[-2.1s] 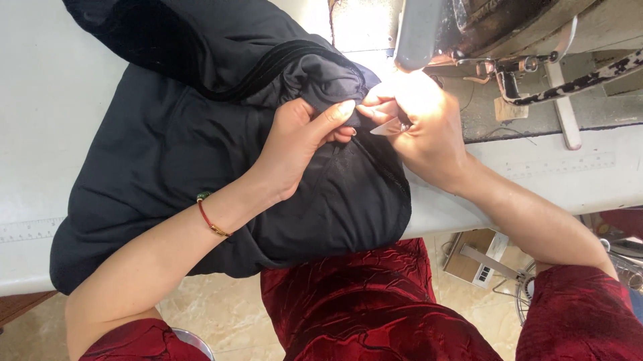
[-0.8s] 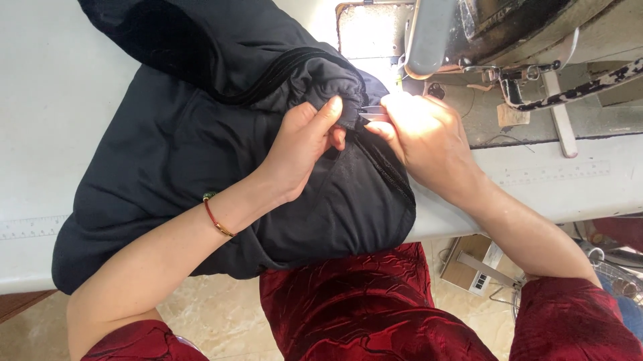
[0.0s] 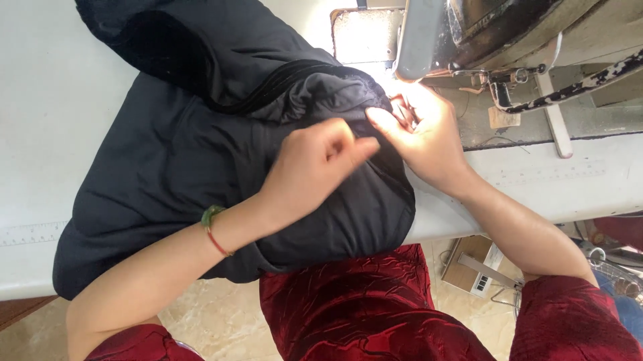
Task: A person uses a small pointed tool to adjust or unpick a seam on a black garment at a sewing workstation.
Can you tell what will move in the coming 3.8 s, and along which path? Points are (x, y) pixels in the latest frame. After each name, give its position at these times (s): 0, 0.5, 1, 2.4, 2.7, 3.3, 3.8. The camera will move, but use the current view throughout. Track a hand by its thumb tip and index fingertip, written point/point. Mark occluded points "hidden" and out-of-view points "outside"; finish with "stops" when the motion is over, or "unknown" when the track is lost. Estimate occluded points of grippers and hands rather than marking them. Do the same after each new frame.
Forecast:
metal thread snips: (405, 112) (400, 113) (404, 113) (393, 121) (386, 124) (394, 115) (392, 112)
left hand: (373, 143)/(346, 161) (355, 123)/(350, 115) (348, 112)/(347, 109) (352, 115)/(345, 109) (352, 112)/(343, 116) (345, 109)/(344, 111) (345, 113)/(342, 120)
right hand: (372, 113)/(385, 103) (365, 115)/(373, 104) (372, 112)/(378, 106) (361, 116)/(355, 95) (365, 123)/(373, 134) (373, 114)/(369, 118) (378, 110)/(372, 104)

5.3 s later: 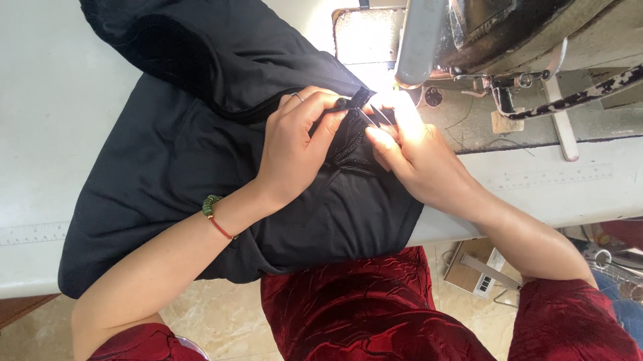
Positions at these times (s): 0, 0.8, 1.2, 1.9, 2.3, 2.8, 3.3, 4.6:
metal thread snips: (382, 120) (391, 109) (394, 112) (382, 117) (381, 114) (383, 102) (366, 127) (366, 120)
left hand: (342, 110)/(344, 113) (344, 115)/(342, 120) (354, 120)/(349, 123) (353, 120)/(343, 118) (350, 123)/(334, 145) (347, 120)/(338, 144) (342, 115)/(341, 133) (344, 119)/(342, 127)
right hand: (369, 126)/(370, 131) (370, 118)/(380, 97) (367, 119)/(376, 104) (365, 124)/(375, 114) (356, 120)/(369, 113) (372, 105)/(382, 134) (366, 139)/(359, 110) (370, 136)/(360, 101)

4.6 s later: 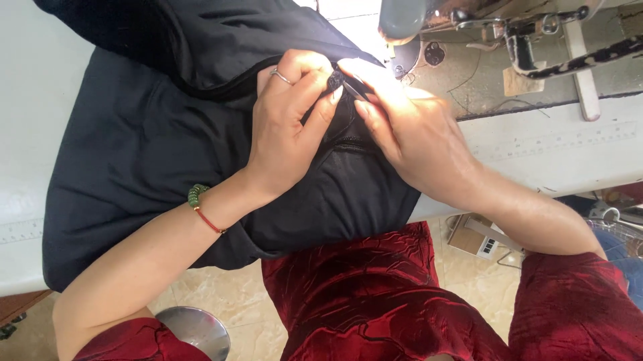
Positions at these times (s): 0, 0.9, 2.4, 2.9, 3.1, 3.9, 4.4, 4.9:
left hand: (330, 90)/(329, 100) (354, 106)/(352, 98) (327, 86)/(341, 81) (329, 83)/(330, 96) (331, 86)/(326, 103) (333, 87)/(339, 110) (335, 90)/(340, 107) (334, 93)/(341, 102)
right hand: (362, 108)/(349, 66) (366, 101)/(363, 83) (364, 112)/(353, 77) (366, 107)/(382, 115) (367, 104)/(384, 116) (370, 105)/(375, 116) (367, 102)/(376, 108) (366, 109)/(360, 84)

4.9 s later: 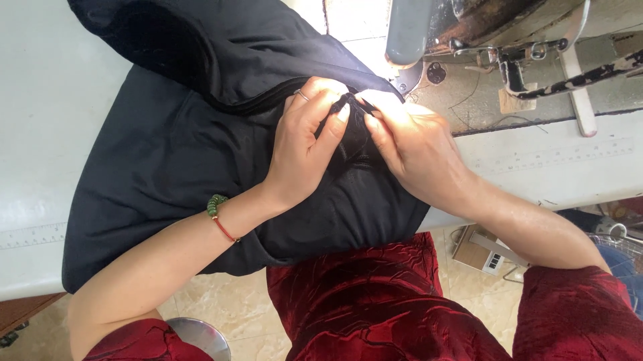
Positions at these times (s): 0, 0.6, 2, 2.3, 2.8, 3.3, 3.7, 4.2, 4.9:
metal thread snips: (368, 107) (371, 105) (368, 107) (368, 107) (368, 109) (370, 106) (367, 99) (390, 91) (396, 90)
left hand: (342, 107)/(348, 116) (346, 114)/(345, 131) (340, 105)/(338, 99) (341, 108)/(338, 104) (337, 109)/(335, 111) (342, 111)/(337, 117) (362, 140)/(358, 144) (346, 116)/(334, 122) (345, 109)/(335, 125)
right hand: (371, 122)/(366, 99) (371, 120)/(374, 129) (371, 120)/(375, 113) (369, 119)/(381, 121) (369, 120)/(379, 117) (370, 119)/(371, 121) (370, 108)/(379, 122) (368, 106)/(375, 103) (369, 96)/(381, 109)

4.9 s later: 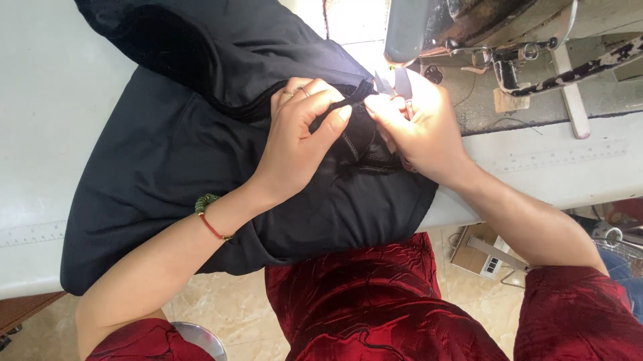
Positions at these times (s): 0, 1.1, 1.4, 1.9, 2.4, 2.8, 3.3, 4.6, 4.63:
metal thread snips: (395, 91) (367, 110) (368, 110) (369, 110) (367, 111) (371, 109) (370, 111) (394, 87) (394, 87)
left hand: (345, 110)/(335, 125) (342, 108)/(346, 107) (343, 112)/(346, 111) (343, 111)/(348, 111) (335, 110)/(345, 115) (339, 108)/(349, 103) (343, 112)/(344, 120) stops
right hand: (369, 97)/(380, 110) (371, 125)/(372, 111) (371, 124)/(373, 108) (372, 123)/(370, 103) (374, 128)/(355, 87) (376, 128)/(365, 96) (376, 129)/(372, 102) (370, 102)/(392, 104) (370, 102)/(387, 99)

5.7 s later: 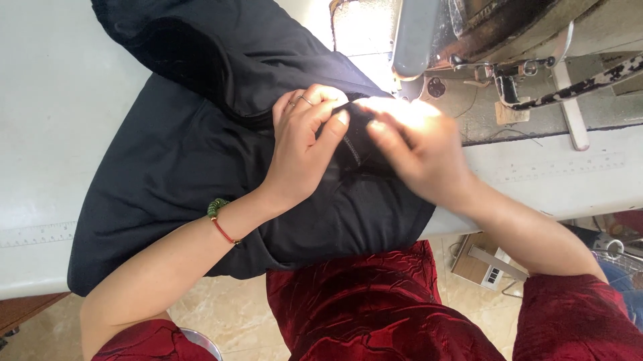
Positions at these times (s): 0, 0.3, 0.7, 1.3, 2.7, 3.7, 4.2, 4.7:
metal thread snips: (384, 120) (365, 152) (380, 140) (390, 98) (372, 105) (372, 105) (390, 94) (393, 101)
left hand: (349, 113)/(346, 137) (339, 103)/(342, 133) (357, 117)/(349, 132) (360, 128)/(353, 134) (345, 96)/(356, 105) (344, 101)/(355, 109) (347, 104)/(355, 113) (358, 116)/(361, 118)
right hand: (367, 121)/(363, 119) (364, 146)/(348, 125) (360, 143)/(360, 131) (371, 103)/(373, 82) (380, 112)/(371, 88) (376, 102)/(376, 128) (376, 96)/(378, 146) (366, 107)/(383, 102)

